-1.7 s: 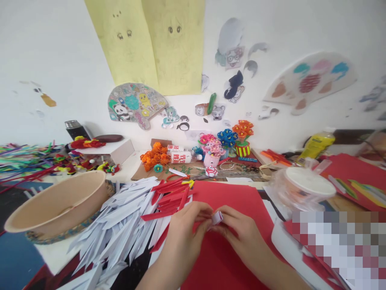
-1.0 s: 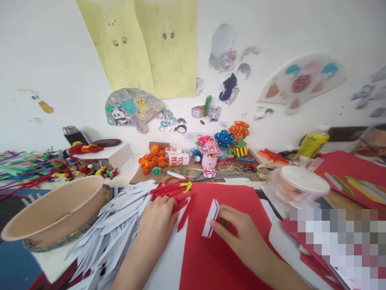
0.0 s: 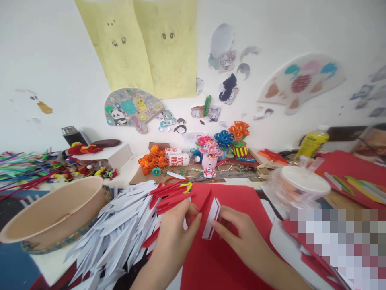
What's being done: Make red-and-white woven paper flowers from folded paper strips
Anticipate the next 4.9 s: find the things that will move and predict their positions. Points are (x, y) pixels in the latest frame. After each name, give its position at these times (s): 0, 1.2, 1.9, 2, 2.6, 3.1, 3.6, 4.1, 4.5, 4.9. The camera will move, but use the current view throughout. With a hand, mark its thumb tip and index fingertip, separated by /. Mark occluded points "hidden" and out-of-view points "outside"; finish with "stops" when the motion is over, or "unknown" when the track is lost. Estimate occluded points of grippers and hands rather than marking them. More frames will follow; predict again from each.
stack of red and white folded paper strips: (211, 219) (218, 216) (217, 217) (217, 217) (216, 218) (219, 222) stops
red folded paper strip: (203, 205) (213, 215) (212, 216) (212, 216) (212, 217) (214, 224) stops
left hand: (196, 215)/(196, 222) (204, 222)/(213, 226) (207, 224)/(211, 234) (208, 224)/(210, 234) (212, 225)/(210, 239) (217, 225)/(213, 242) (217, 222)/(212, 238) stops
right hand: (210, 221)/(211, 230) (212, 222)/(215, 232) (213, 219)/(224, 235) (213, 220)/(223, 236) (213, 220)/(222, 237) (216, 221)/(234, 242) stops

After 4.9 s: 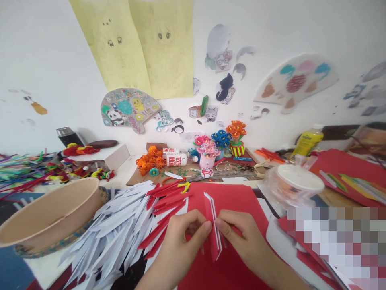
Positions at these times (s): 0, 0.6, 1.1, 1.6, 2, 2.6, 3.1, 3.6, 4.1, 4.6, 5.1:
stack of red and white folded paper strips: (215, 221) (215, 220) (216, 225) (208, 224) (205, 226) (205, 214) (207, 206) (209, 205) (212, 207) stops
red folded paper strip: (210, 222) (211, 223) (214, 230) (212, 221) (210, 221) (210, 211) (212, 205) (214, 205) (216, 207) stops
white folded paper strip: hidden hidden hidden hidden hidden (199, 216) (201, 214) (201, 212) (201, 211) (196, 207) (164, 189)
left hand: (214, 221)/(209, 241) (213, 221)/(209, 240) (206, 213)/(206, 221) (200, 208)/(194, 213) (201, 210)/(195, 209) (195, 206)/(190, 215) (191, 203)/(192, 213) (188, 203)/(187, 208) (188, 201)/(185, 209) (185, 199)/(181, 204) (148, 191)/(147, 193)
right hand: (214, 219)/(230, 240) (213, 218)/(229, 238) (213, 216)/(219, 242) (216, 209)/(206, 227) (207, 232)/(210, 249) (209, 219)/(210, 232) (211, 214)/(215, 231) (212, 212)/(216, 228) (213, 212)/(212, 221) stops

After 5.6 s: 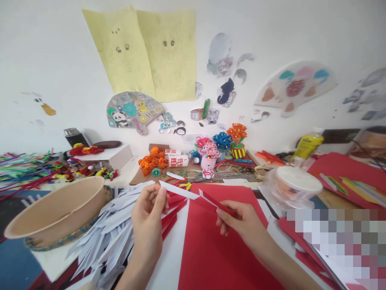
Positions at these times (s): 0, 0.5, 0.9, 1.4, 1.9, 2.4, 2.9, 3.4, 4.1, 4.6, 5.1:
stack of red and white folded paper strips: (214, 204) (218, 201) (219, 200) (220, 200) (219, 201) (217, 202) (213, 204) (215, 203) (210, 210) (210, 211) (208, 214)
red folded paper strip: (219, 204) (222, 201) (223, 199) (223, 200) (223, 201) (222, 202) (219, 206) (220, 204) (217, 207) (217, 211) (218, 214)
white folded paper strip: (180, 191) (193, 198) (200, 201) (200, 201) (200, 203) (202, 201) (199, 204) (199, 206) (201, 211) (200, 209) (205, 214)
left hand: (163, 189)/(162, 194) (179, 195)/(175, 202) (188, 200)/(184, 209) (187, 200)/(180, 208) (188, 202)/(183, 209) (193, 199)/(193, 202) (197, 202)/(193, 211) (200, 205)/(196, 209) (200, 206)/(190, 215) (200, 207)/(193, 216) (206, 214)/(204, 210)
right hand: (215, 208)/(215, 217) (218, 205)/(216, 215) (219, 204)/(216, 214) (220, 204)/(215, 214) (218, 204)/(216, 218) (216, 205)/(216, 220) (214, 207)/(211, 221) (215, 208)/(211, 221) (212, 212)/(216, 225) (211, 212)/(219, 230) (210, 215)/(215, 234)

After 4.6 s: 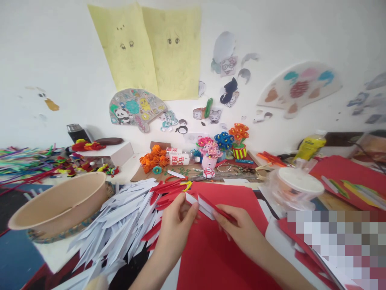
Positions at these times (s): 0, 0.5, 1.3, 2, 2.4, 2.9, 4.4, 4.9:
stack of red and white folded paper strips: (211, 209) (209, 212) (210, 217) (215, 224) (213, 213) (210, 211) (211, 207) (212, 207)
red folded paper strip: (218, 209) (218, 213) (219, 206) (220, 211) (221, 203) (219, 212) (222, 201) (222, 201)
red folded paper strip: hidden hidden hidden hidden hidden (202, 212) (172, 190) (177, 196)
left hand: (201, 204)/(194, 213) (206, 212)/(205, 208) (212, 212)/(210, 222) (211, 217)/(209, 232) (206, 210)/(201, 214) (196, 202)/(193, 217) (159, 188)/(158, 191) (164, 190)/(161, 194)
right hand: (212, 210)/(219, 228) (211, 213)/(215, 232) (214, 213)/(213, 232) (215, 216)/(216, 242) (217, 207)/(216, 228) (212, 212)/(216, 230) (218, 204)/(211, 222) (218, 203)/(215, 223)

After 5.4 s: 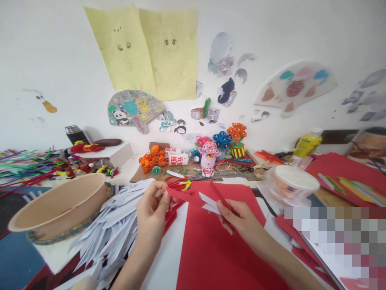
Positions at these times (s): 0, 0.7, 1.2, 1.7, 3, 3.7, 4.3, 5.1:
stack of red and white folded paper strips: (212, 205) (210, 206) (211, 205) (209, 210) (194, 225) (192, 233) (209, 261) (214, 280)
red folded paper strip: (183, 197) (198, 205) (206, 209) (207, 214) hidden hidden hidden hidden
red-and-white woven paper flower: (207, 172) (207, 172) (207, 172) (207, 172) (206, 170) (218, 195) (221, 200) (217, 217)
left hand: (173, 190)/(169, 194) (189, 197)/(185, 203) (194, 209)/(199, 202) (193, 208)/(197, 211) (197, 206)/(193, 213) (194, 210)/(193, 217) (212, 221)/(202, 228) (208, 233)/(207, 224)
right hand: (217, 201)/(222, 223) (216, 202)/(220, 223) (215, 201)/(219, 219) (215, 207)/(218, 227) (208, 175)/(210, 167) (215, 204)/(220, 177) (218, 213)/(218, 187) (216, 237)/(209, 195)

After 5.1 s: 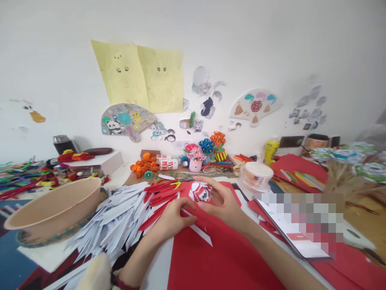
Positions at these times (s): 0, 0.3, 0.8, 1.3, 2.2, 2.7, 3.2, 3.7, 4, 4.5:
left hand: (196, 216)/(196, 210) (189, 191)/(190, 189) (197, 200)/(195, 197) (199, 204)/(197, 198) (196, 204)/(198, 202) (194, 202)/(197, 201) (190, 196)/(193, 195) (192, 196)/(195, 196) (192, 197)/(195, 196) (196, 201)/(200, 205)
right hand: (200, 206)/(195, 180) (206, 205)/(196, 175) (209, 184)/(196, 189) (215, 184)/(197, 195) (207, 214)/(195, 180) (207, 215)/(198, 178) (206, 211)/(200, 182) (206, 210)/(202, 181) (206, 206)/(201, 180) (210, 204)/(199, 185)

